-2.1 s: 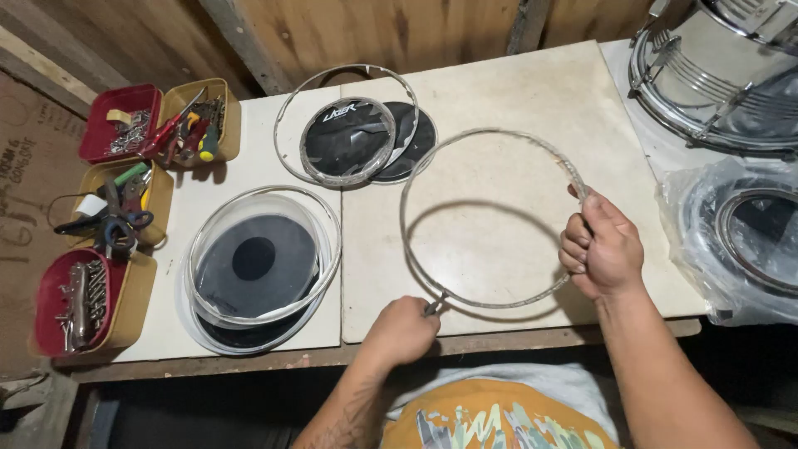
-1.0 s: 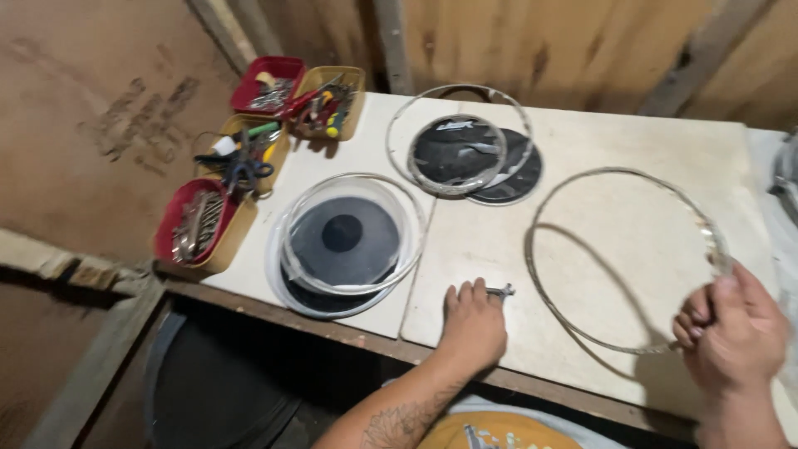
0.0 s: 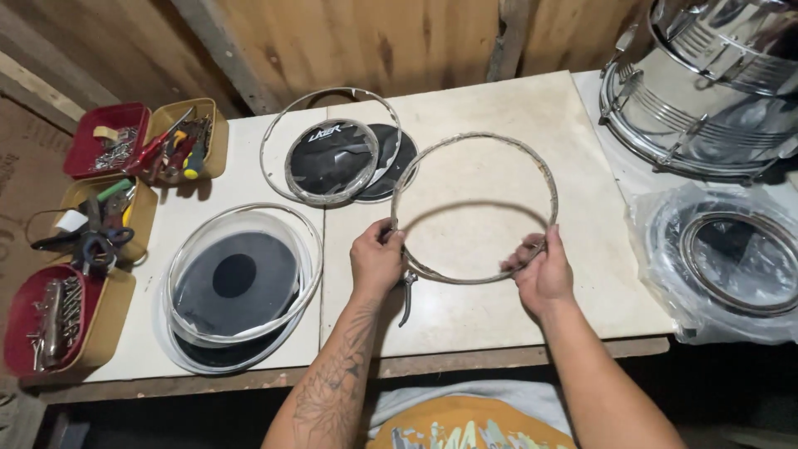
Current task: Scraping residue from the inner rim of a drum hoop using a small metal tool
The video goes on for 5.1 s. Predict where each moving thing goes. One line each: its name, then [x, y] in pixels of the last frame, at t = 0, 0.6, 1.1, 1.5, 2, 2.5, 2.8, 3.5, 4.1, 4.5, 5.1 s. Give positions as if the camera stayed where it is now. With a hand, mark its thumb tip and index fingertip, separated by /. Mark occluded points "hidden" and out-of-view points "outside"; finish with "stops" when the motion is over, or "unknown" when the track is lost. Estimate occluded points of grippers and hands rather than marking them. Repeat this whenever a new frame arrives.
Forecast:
large worn metal drum hoop: [475, 207] [478, 211] [478, 198] [476, 199] [454, 211] [453, 211] [453, 211] [475, 194] [485, 181] [477, 188] [450, 211]
small metal pincers: [408, 293] [406, 302] [422, 308] [424, 300] [425, 299] [425, 291] [424, 290] [427, 295] [420, 292] [427, 289] [427, 287]
left hand: [399, 233]/[391, 222] [412, 315]/[391, 296] [438, 315]/[422, 330] [431, 323]/[440, 320] [433, 322]/[435, 323] [440, 314]/[442, 319] [429, 305]/[430, 312] [431, 305]/[431, 317] [432, 313]/[439, 308] [444, 310]/[442, 314] [431, 308]/[428, 313]
right hand: [555, 227]/[526, 239] [561, 226]/[540, 255] [578, 215]/[560, 256] [582, 215]/[558, 258] [558, 236]/[539, 278] [553, 249]/[537, 287] [556, 249]/[537, 285] [581, 211]/[558, 260] [593, 206]/[567, 253] [587, 211]/[560, 259] [547, 241]/[529, 281]

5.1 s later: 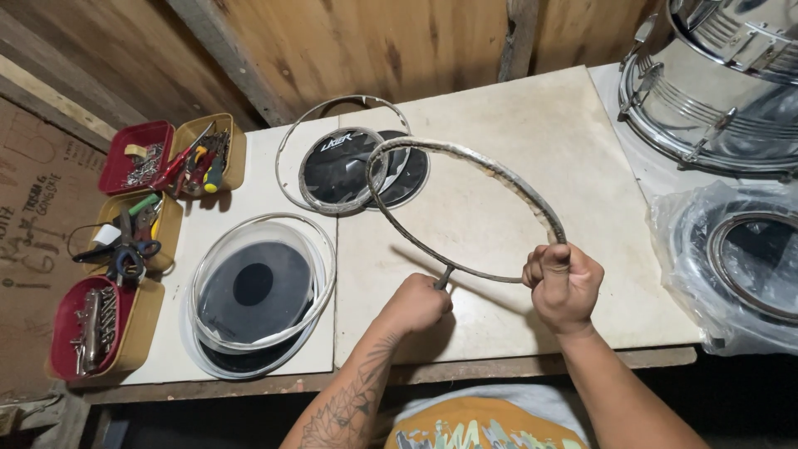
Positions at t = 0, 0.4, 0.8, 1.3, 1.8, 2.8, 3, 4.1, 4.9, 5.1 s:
large worn metal drum hoop: [466, 210] [467, 210] [486, 191] [497, 184] [483, 198] [496, 185] [515, 174] [508, 180] [515, 177] [507, 184]
small metal pincers: [441, 286] [441, 287] [442, 288] [444, 287] [446, 283] [448, 288] [444, 288] [446, 280] [458, 285] [458, 284]
left hand: [445, 306]/[442, 312] [443, 305]/[442, 311] [443, 304]/[443, 312] [453, 309]/[458, 313] [460, 307]/[455, 314] [452, 303]/[451, 310] [453, 310]/[456, 312] [449, 294]/[450, 303] [471, 310]/[475, 311] [474, 310]/[472, 314]
right hand: [565, 242]/[546, 282] [566, 240]/[543, 276] [594, 209]/[569, 257] [607, 212]/[580, 259] [594, 225]/[570, 267] [611, 205]/[585, 252] [627, 207]/[595, 252] [622, 208]/[592, 254] [632, 209]/[597, 251] [621, 219]/[587, 262]

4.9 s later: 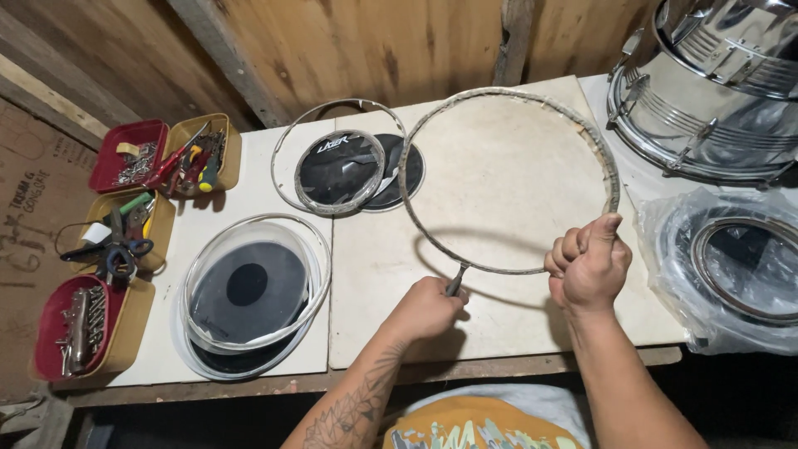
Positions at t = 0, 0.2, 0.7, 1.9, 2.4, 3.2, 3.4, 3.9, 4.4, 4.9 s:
large worn metal drum hoop: [509, 181] [502, 188] [484, 198] [491, 189] [486, 196] [504, 182] [505, 182] [490, 188] [506, 175] [504, 188]
small metal pincers: [453, 287] [452, 286] [448, 285] [451, 292] [449, 289] [450, 292] [454, 293] [454, 291] [452, 293] [434, 288]
left hand: [465, 311]/[469, 312] [468, 311]/[466, 315] [452, 302]/[451, 310] [462, 315]/[464, 318] [453, 303]/[454, 311] [458, 313]/[459, 317] [463, 317]/[471, 311] [468, 316]/[472, 319] [459, 307]/[457, 317] [442, 307]/[440, 316]
right hand: [621, 213]/[588, 253] [611, 222]/[578, 264] [591, 234]/[564, 275] [598, 227]/[566, 268] [593, 243]/[562, 280] [612, 224]/[580, 263] [611, 223]/[579, 262] [598, 230]/[565, 269] [612, 216]/[579, 252] [620, 205]/[581, 203]

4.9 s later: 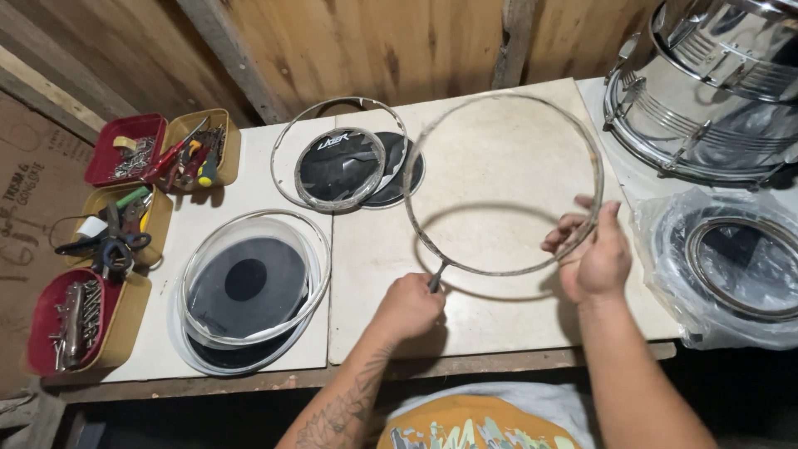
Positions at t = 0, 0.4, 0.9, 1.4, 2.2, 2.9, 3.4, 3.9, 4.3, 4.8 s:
large worn metal drum hoop: [504, 185] [506, 187] [500, 191] [491, 195] [493, 193] [499, 173] [532, 158] [523, 168] [516, 173] [514, 171]
small metal pincers: [434, 283] [437, 287] [445, 290] [445, 287] [447, 286] [446, 285] [441, 284] [452, 284] [447, 283] [445, 285]
left hand: [441, 301]/[439, 310] [451, 307]/[453, 308] [457, 315]/[458, 316] [456, 312]/[454, 316] [457, 298]/[456, 311] [458, 296]/[458, 307] [443, 302]/[455, 297] [453, 300]/[467, 300] [447, 299]/[462, 299] [454, 298]/[448, 311]
right hand: [618, 202]/[580, 200] [617, 200]/[588, 198] [604, 205]/[576, 205] [594, 211]/[566, 213] [604, 212]/[575, 211] [618, 180]/[586, 185] [649, 176]/[622, 183] [642, 188]/[614, 196] [633, 194]/[605, 201] [632, 185]/[605, 193]

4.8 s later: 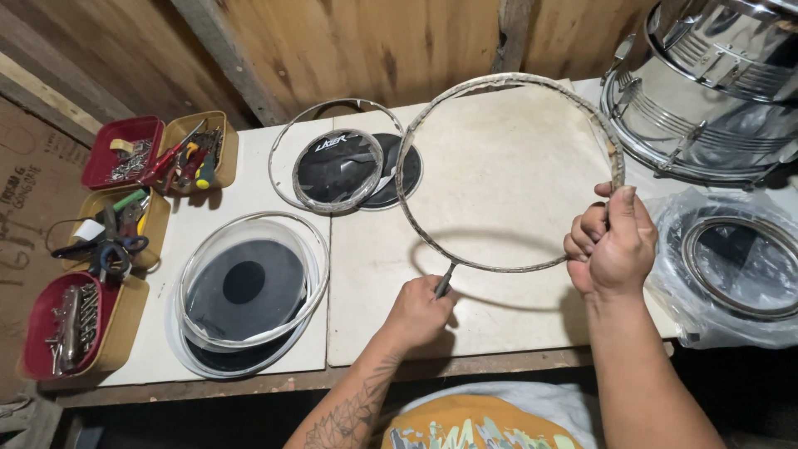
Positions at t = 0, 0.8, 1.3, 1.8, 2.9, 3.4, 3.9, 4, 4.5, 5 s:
large worn metal drum hoop: [511, 172] [498, 182] [492, 186] [504, 176] [491, 187] [500, 179] [492, 186] [492, 186] [485, 191] [497, 176]
left hand: [452, 299]/[447, 312] [460, 313]/[469, 307] [455, 304]/[455, 309] [458, 304]/[454, 317] [463, 317]/[470, 309] [459, 319]/[472, 298] [464, 318]/[473, 309] [466, 316]/[472, 310] [461, 306]/[460, 311] [457, 303]/[455, 315]
right hand: [628, 185]/[601, 193] [616, 202]/[583, 201] [605, 212]/[575, 211] [615, 188]/[588, 189] [601, 207]/[571, 207] [616, 202]/[585, 201] [605, 210]/[574, 212] [602, 212]/[571, 212] [593, 223]/[562, 224] [608, 194]/[580, 195]

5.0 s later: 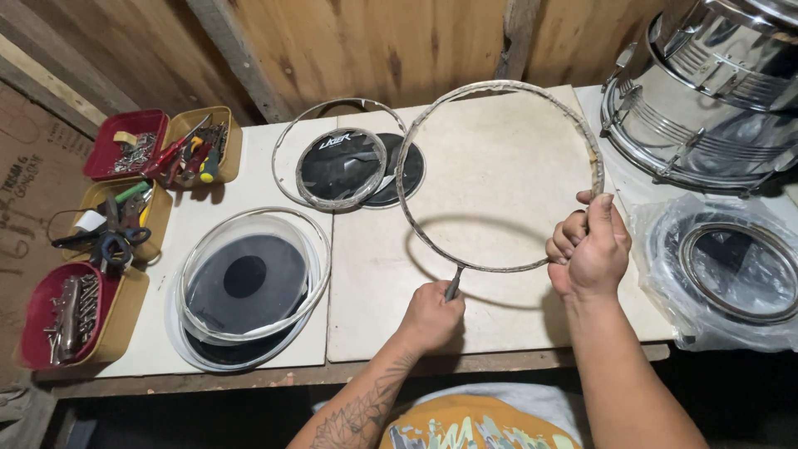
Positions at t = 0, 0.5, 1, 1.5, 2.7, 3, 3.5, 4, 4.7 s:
large worn metal drum hoop: [500, 176] [506, 174] [499, 179] [481, 198] [509, 186] [505, 190] [498, 196] [496, 193] [509, 181]
left hand: [457, 302]/[454, 313] [467, 313]/[475, 307] [471, 313]/[480, 304] [471, 314]/[483, 305] [449, 307]/[454, 303] [449, 304]/[453, 304] [445, 296]/[451, 304] [445, 294]/[451, 301] [452, 300]/[455, 295]
right hand: [609, 195]/[581, 197] [615, 200]/[586, 199] [609, 208]/[578, 206] [589, 238]/[561, 233] [611, 191]/[590, 194] [608, 195]/[588, 197] [597, 209]/[576, 212] [601, 207]/[580, 212] [614, 183]/[593, 191]

